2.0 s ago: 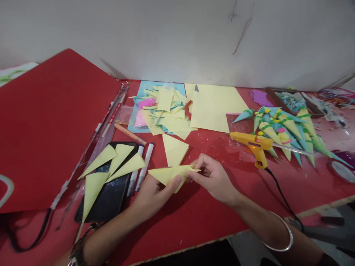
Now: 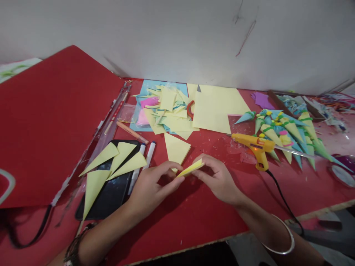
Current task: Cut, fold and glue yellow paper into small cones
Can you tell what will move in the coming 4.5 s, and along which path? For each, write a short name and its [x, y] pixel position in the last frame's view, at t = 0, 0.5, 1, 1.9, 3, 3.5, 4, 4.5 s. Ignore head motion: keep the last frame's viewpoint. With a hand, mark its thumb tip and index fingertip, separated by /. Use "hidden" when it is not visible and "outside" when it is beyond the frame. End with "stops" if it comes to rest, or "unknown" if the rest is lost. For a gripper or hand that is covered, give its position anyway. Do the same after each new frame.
folded yellow paper: [190, 168] [186, 174] [183, 171] [189, 176] [187, 173] stops
left hand: [181, 178]/[180, 173] [181, 169]/[172, 184] [177, 166]/[169, 183] [188, 182]/[178, 198] [182, 170]/[177, 185] [188, 180]/[186, 194] [188, 182]/[188, 197] [192, 184]/[191, 197]
right hand: [193, 171]/[192, 176] [186, 201]/[180, 172] [194, 196]/[181, 171] [191, 173]/[192, 164] [192, 177]/[179, 174] [189, 176]/[192, 185] [188, 175]/[196, 174] [188, 177]/[188, 159]

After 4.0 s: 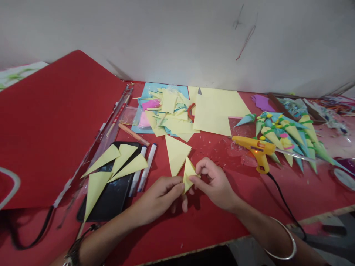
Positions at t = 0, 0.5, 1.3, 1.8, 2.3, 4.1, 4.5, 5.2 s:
folded yellow paper: [190, 174] [189, 174] [191, 176] [194, 189] [192, 173] [205, 151] stops
folded yellow paper: [177, 153] [177, 153] [177, 153] [177, 153] [177, 153] hidden [178, 160] [181, 197]
left hand: [189, 184]/[189, 200] [193, 187]/[191, 199] [188, 185]/[184, 206] [192, 197]/[194, 212] [184, 179]/[184, 198] unknown
right hand: [189, 177]/[197, 176] [188, 179]/[189, 161] [186, 183]/[191, 188] [192, 173]/[197, 196] [190, 177]/[191, 183] [196, 164]/[190, 162] [197, 170]/[183, 163] [201, 192]/[191, 193]

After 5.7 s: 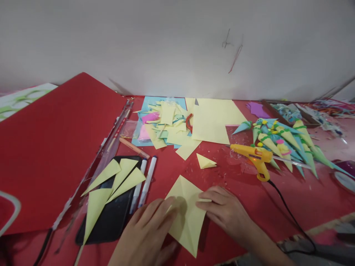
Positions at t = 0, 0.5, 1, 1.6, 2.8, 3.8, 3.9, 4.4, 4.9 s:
folded yellow paper: [186, 213] [184, 196] [183, 195] [184, 195] [182, 192] [185, 196] [185, 196] [185, 196] [188, 189]
left hand: [170, 233]/[180, 211] [166, 213]/[172, 215] [165, 204]/[161, 217] [164, 203]/[167, 203] [158, 204]/[174, 194] [158, 208]/[175, 192] [157, 208]/[175, 192] [158, 211]/[173, 185] [170, 194]/[176, 200]
right hand: [204, 208]/[195, 208] [202, 199]/[204, 206] [202, 193]/[209, 203] [203, 191]/[211, 203] [186, 216]/[173, 207] [216, 214]/[203, 200] [219, 213]/[206, 199] [221, 212]/[212, 196] [205, 208]/[195, 187]

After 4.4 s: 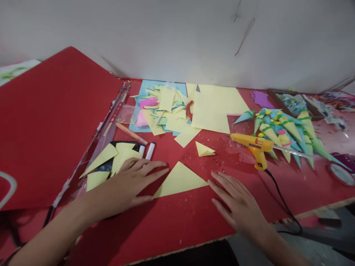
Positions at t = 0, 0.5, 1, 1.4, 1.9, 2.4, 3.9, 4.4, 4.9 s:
folded yellow paper: [181, 181] [184, 175] [180, 164] [177, 161] [177, 154] [180, 159] [183, 165] [180, 183] [172, 174]
left hand: [155, 195]/[170, 171] [166, 179]/[172, 184] [164, 178]/[166, 176] [155, 169]/[154, 176] [177, 168]/[174, 167] [175, 166]/[174, 172] [179, 171]/[180, 176] [185, 182]/[178, 186] [182, 177]/[176, 182]
right hand: [216, 197]/[207, 182] [200, 192]/[191, 173] [196, 169]/[184, 166] [195, 160]/[193, 165] [196, 161]/[196, 157] [186, 171]/[186, 171] [181, 172]/[181, 175] [179, 185]/[181, 188] [187, 175]/[190, 170]

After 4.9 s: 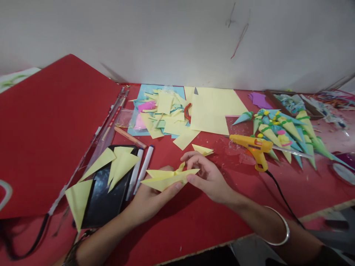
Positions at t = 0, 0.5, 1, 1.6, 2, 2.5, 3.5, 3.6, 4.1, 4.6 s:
folded yellow paper: [171, 178] [173, 174] [173, 173] [174, 171] [180, 165] [180, 170] [184, 177] [184, 178] [184, 186] [187, 171]
left hand: [181, 181]/[175, 186] [175, 175]/[174, 183] [179, 174]/[173, 192] [179, 174]/[169, 198] [177, 171]/[175, 185] [174, 166]/[175, 182] [174, 173]/[172, 192] [174, 174]/[170, 194] [178, 177]/[171, 195] [177, 175]/[175, 185]
right hand: [186, 178]/[189, 173] [185, 180]/[193, 182] [186, 179]/[193, 182] [185, 171]/[187, 180] [188, 163]/[192, 178] [181, 177]/[179, 176] [176, 195]/[176, 198] [176, 196]/[174, 194] [180, 186]/[176, 190] [189, 168]/[191, 174]

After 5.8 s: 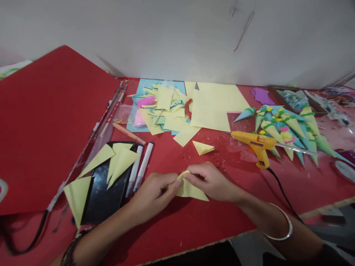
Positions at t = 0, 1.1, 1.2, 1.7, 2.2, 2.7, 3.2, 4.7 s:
folded yellow paper: [189, 187] [187, 190] [184, 186] [177, 176] [175, 181] [175, 182] [179, 181] [177, 171]
left hand: [182, 181]/[168, 196] [183, 193]/[177, 201] [182, 188]/[176, 197] [177, 174]/[176, 182] [176, 168]/[170, 190] [176, 167]/[171, 188] [178, 178]/[174, 192] [184, 179]/[184, 192]
right hand: [183, 176]/[199, 183] [186, 174]/[192, 182] [188, 170]/[193, 179] [191, 166]/[194, 178] [186, 187]/[180, 175] [184, 191]/[182, 180] [185, 175]/[188, 175] [185, 174]/[186, 171]

